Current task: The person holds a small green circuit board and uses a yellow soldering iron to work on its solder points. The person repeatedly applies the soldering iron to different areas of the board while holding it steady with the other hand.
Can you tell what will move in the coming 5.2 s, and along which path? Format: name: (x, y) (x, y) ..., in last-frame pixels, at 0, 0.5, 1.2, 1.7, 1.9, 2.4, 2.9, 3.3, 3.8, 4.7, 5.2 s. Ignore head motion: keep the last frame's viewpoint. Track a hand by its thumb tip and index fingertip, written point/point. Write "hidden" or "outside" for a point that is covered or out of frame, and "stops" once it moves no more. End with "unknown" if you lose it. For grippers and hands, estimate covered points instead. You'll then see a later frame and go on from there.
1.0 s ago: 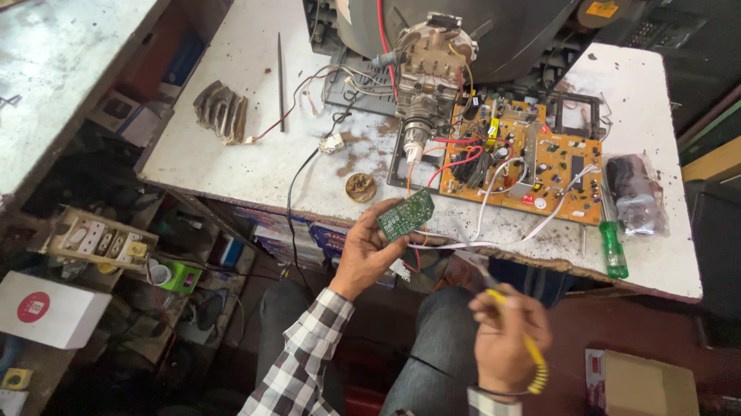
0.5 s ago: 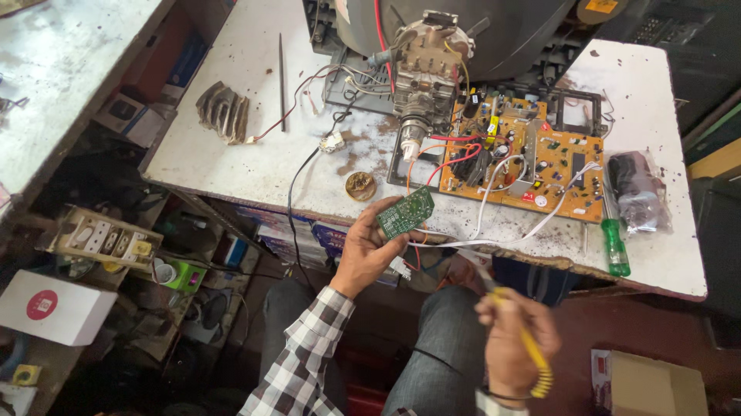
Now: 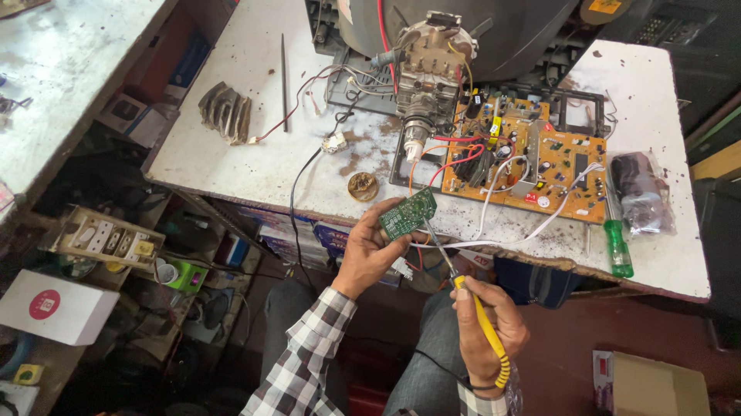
yellow soldering iron: (467, 295) (468, 290) (471, 287) (490, 292) (560, 324) (509, 290) (413, 209) (488, 265) (472, 288) (473, 288) (487, 296)
right hand: (463, 293)/(469, 278) (466, 290)/(471, 278) (473, 285)/(472, 274) (502, 296)/(496, 289) (577, 323)/(558, 319) (530, 288)/(516, 277) (400, 191)/(403, 199) (494, 260)/(489, 250) (476, 286)/(474, 274) (478, 288)/(474, 276) (502, 297)/(494, 288)

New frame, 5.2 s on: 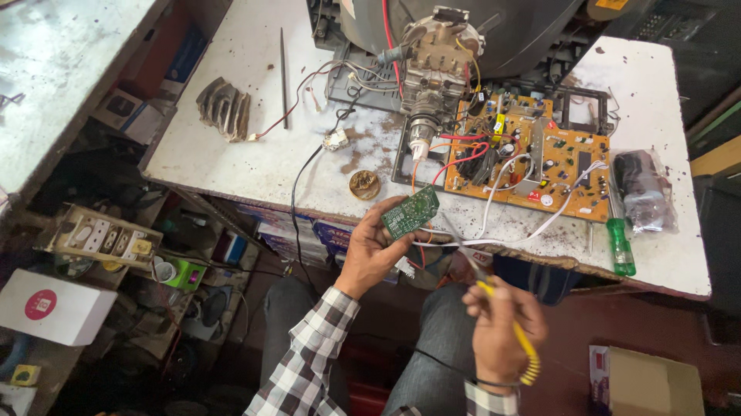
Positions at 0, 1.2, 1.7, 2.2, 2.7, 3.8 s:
yellow soldering iron: (491, 294) (466, 289) (455, 294) (576, 321) (480, 278) (451, 288)
right hand: (506, 294)/(498, 286) (461, 291)/(471, 276) (448, 292)/(456, 277) (597, 319)/(578, 313) (476, 278)/(482, 266) (442, 281)/(448, 268)

